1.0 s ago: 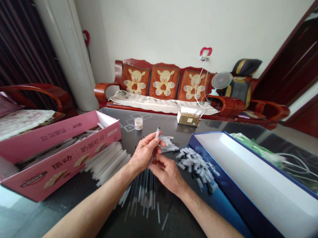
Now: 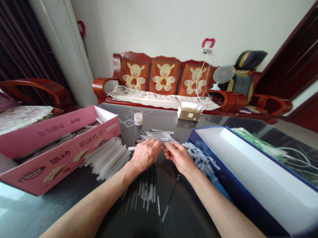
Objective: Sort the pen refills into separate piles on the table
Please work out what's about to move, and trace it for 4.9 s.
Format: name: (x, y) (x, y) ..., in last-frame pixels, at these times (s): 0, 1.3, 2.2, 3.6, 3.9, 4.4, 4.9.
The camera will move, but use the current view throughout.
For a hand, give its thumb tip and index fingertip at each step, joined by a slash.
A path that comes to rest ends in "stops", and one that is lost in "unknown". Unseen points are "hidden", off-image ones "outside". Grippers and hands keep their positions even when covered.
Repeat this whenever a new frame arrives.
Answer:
translucent white pen barrel: (147, 146) (146, 147) (146, 147) (146, 148) (139, 146) (135, 142) (137, 143)
left hand: (163, 147)/(160, 146) (162, 148)/(158, 149) (162, 149)/(158, 149) (162, 149)/(162, 147) (160, 146)/(156, 148) (154, 142)/(155, 138) (153, 141)/(156, 136)
right hand: (166, 143)/(165, 147) (164, 146)/(164, 144) (165, 145)/(164, 145) (164, 149)/(162, 149) (176, 143)/(174, 140) (174, 150)/(171, 150) (168, 176)/(171, 183)

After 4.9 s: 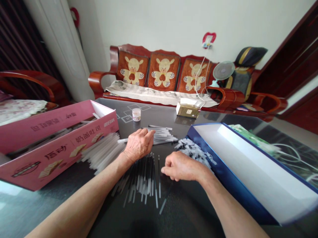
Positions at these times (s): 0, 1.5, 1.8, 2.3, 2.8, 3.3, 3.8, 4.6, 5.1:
translucent white pen barrel: (135, 139) (158, 141) (154, 145) (154, 147) (154, 147) (158, 152) hidden hidden hidden
left hand: (151, 137)/(154, 132) (159, 143)/(159, 141) (162, 144)/(159, 144) (168, 143)/(165, 152) (168, 143)/(164, 153) (168, 145)/(166, 156) (118, 131)/(123, 130) (126, 132)/(126, 131) (133, 134)/(133, 135)
right hand: (165, 171)/(169, 178) (174, 134)/(175, 133) (168, 136)/(167, 136) (168, 137)/(167, 138) (168, 137)/(166, 136) (179, 131)/(177, 133) (161, 143)/(161, 139) (178, 151)/(176, 148) (191, 167)/(185, 164)

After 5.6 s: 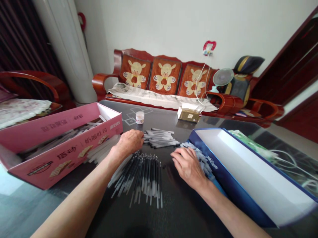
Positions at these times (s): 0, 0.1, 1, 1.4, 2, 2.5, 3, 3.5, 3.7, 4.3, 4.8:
translucent white pen barrel: hidden hidden (157, 139) (145, 140) (144, 141) (145, 143) (144, 143) (144, 141) (143, 140) (144, 141) (141, 141)
left hand: (141, 139)/(141, 140) (141, 139)/(141, 140) (159, 135)/(159, 137) (160, 138)/(160, 134) (159, 140)/(156, 141) stops
right hand: (174, 158)/(171, 155) (167, 149)/(163, 146) (158, 142)/(158, 140) (166, 135)/(163, 133) (163, 137)/(161, 139) (163, 136)/(162, 141) (163, 136)/(161, 141) (162, 137)/(161, 143) (161, 138)/(160, 139) (162, 138)/(160, 143) (174, 138)/(172, 136)

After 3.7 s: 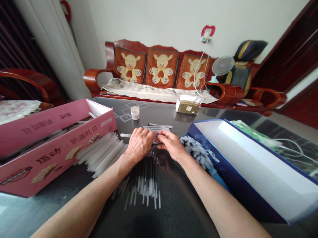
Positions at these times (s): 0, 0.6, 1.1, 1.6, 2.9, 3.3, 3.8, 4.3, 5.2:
translucent white pen barrel: (138, 136) (139, 137) (136, 137) (136, 136) (127, 133) (126, 131) (152, 133) (157, 130) (153, 144)
black ink pen refill: hidden hidden (160, 129) (174, 138) (172, 136) (152, 170) (144, 174) stops
left hand: (154, 137)/(153, 136) (154, 138)/(153, 138) (154, 137)/(152, 137) (154, 138)/(154, 137) (149, 134)/(149, 131) (147, 131)/(147, 129) (160, 140)/(168, 134) (156, 135)/(160, 134) (162, 141)/(159, 142)
right hand: (157, 133)/(157, 134) (159, 132)/(157, 138) (171, 132)/(170, 130) (187, 143)/(183, 143) (176, 142)/(175, 144) (152, 167)/(148, 162) (165, 127)/(162, 131) (170, 127)/(170, 129) (164, 130)/(162, 134)

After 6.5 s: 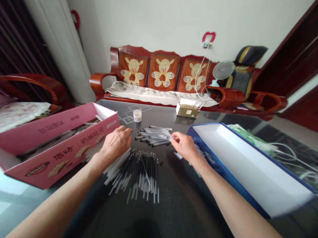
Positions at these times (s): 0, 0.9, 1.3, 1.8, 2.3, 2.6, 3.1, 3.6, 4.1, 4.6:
translucent white pen barrel: hidden hidden hidden (151, 131) (149, 139) (142, 142) stops
left hand: (130, 135)/(131, 132) (141, 134)/(143, 132) (144, 136)/(145, 134) (151, 131)/(151, 130) (156, 139)/(157, 139) (156, 142)/(156, 140) (154, 141)/(153, 144) (156, 142)/(153, 144) (156, 143)/(152, 145) (157, 143)/(154, 142)
right hand: (171, 140)/(171, 137) (184, 150)/(181, 150) (172, 143)/(171, 141) (157, 146)/(156, 146) (164, 134)/(161, 135) (161, 137)/(159, 140) (160, 139)/(159, 139) (160, 139)/(159, 140) stops

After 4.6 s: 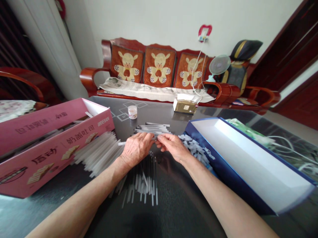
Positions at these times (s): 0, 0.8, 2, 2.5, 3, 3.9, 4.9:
translucent white pen barrel: (136, 141) (136, 139) (138, 142) (130, 141) (122, 135) (165, 142) (149, 140)
black ink pen refill: hidden hidden hidden (154, 139) (156, 163) hidden hidden
left hand: (154, 140)/(151, 139) (153, 141)/(151, 142) (156, 144)/(155, 142) (153, 141)/(151, 140) (145, 131)/(144, 128) (172, 164)/(181, 159) (155, 140)/(151, 143)
right hand: (157, 137)/(156, 140) (157, 136)/(156, 141) (161, 142)/(159, 144) (161, 140)/(158, 138) (154, 159)/(152, 158) (162, 129)/(159, 135) (158, 134)/(157, 136)

